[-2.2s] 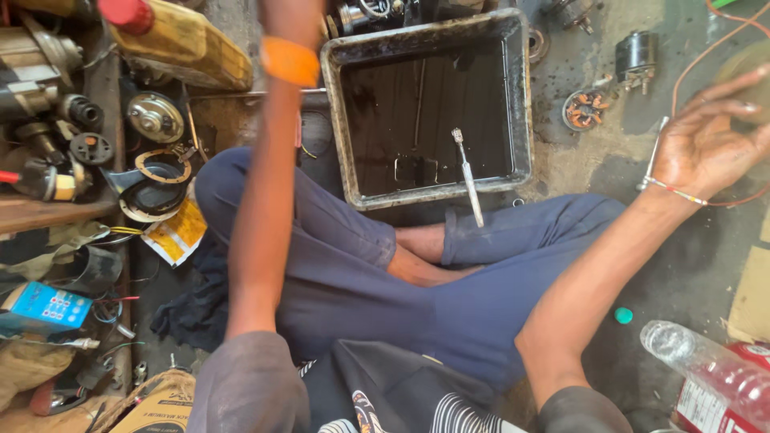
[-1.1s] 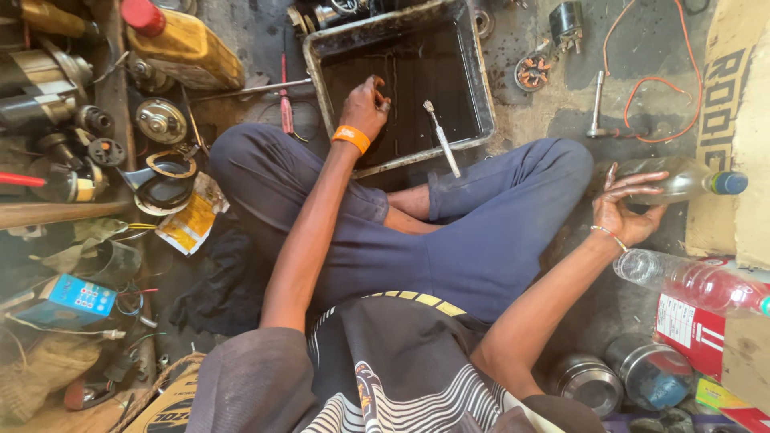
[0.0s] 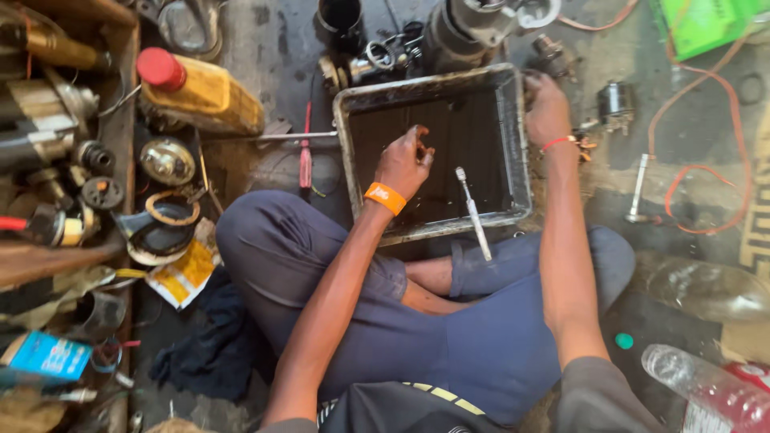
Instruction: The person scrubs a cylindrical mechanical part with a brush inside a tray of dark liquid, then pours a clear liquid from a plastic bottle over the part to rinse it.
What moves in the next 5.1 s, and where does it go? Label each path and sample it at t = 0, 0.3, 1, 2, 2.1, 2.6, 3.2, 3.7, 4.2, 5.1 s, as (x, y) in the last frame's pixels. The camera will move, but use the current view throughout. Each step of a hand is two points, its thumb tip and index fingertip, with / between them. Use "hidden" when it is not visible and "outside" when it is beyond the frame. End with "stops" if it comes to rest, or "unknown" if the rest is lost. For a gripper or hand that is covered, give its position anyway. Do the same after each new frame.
white toothbrush: (474, 214) (474, 214) (474, 214) (474, 214) (474, 214) (474, 214) (474, 214) (474, 214) (487, 196) (491, 192)
cylindrical metal armature with shaft: (552, 57) (552, 57) hidden (548, 71) (547, 65) (441, 131) (434, 131) (440, 141) (437, 138) (434, 124)
round metal ring plate: (529, 87) (546, 86) (519, 89) (445, 161) stops
left hand: (430, 150)/(424, 131) (428, 149)/(421, 132) (422, 164)/(416, 140) (426, 163)/(422, 140) (428, 164)/(424, 138) (424, 162)/(412, 126) (415, 155)/(406, 124) (410, 152)/(410, 127) (412, 152)/(410, 133) (442, 173)/(443, 155)
right hand: (523, 97)/(524, 70) (530, 96)/(543, 68) (512, 104)/(517, 96) (541, 89)/(560, 65) (540, 85)/(553, 65) (439, 143)/(457, 117) (449, 139)/(452, 111) (477, 182)/(489, 159) (476, 191)/(482, 164) (484, 192)/(483, 168)

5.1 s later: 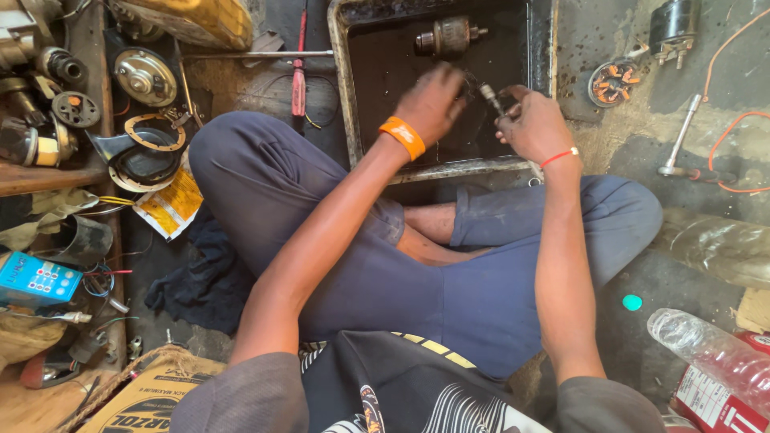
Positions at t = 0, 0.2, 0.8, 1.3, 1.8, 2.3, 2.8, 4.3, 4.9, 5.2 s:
round metal ring plate: (464, 88) (462, 92) (462, 94) (450, 95) (441, 90) (449, 72) (454, 104) (461, 89) (468, 96) (461, 85)
left hand: (455, 97)/(458, 75) (451, 114)/(470, 87) (451, 118)/(466, 89) (441, 116)/(449, 66) (446, 92)/(447, 74) (448, 76)/(457, 65) (452, 130)/(466, 89) (448, 106)/(459, 84) (460, 113)/(466, 90) (447, 107)/(461, 88)

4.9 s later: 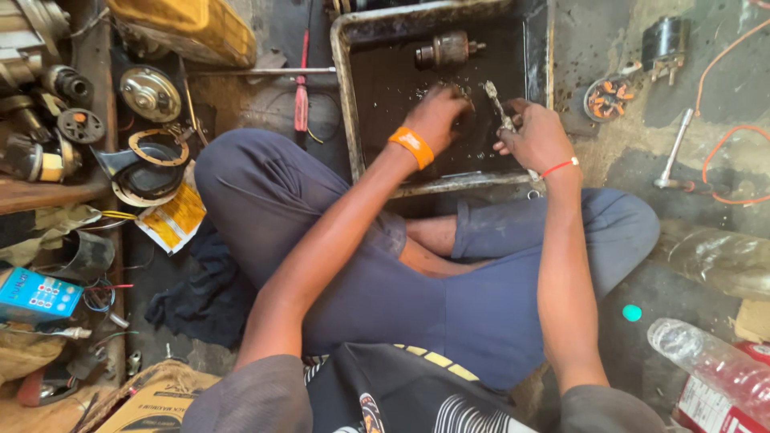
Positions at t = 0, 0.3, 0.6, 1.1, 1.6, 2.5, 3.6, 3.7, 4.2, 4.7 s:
round metal ring plate: (461, 106) (454, 95) (454, 87) (449, 89) (447, 105) (444, 101) (438, 87) (439, 95) (445, 97) (451, 104)
left hand: (453, 122)/(459, 100) (441, 116)/(454, 98) (445, 117)/(457, 100) (446, 96)/(444, 85) (448, 89)/(441, 85) (450, 101)/(440, 96) (438, 116)/(450, 101) (442, 118)/(446, 105) (449, 128)/(455, 95) (453, 127)/(457, 115)

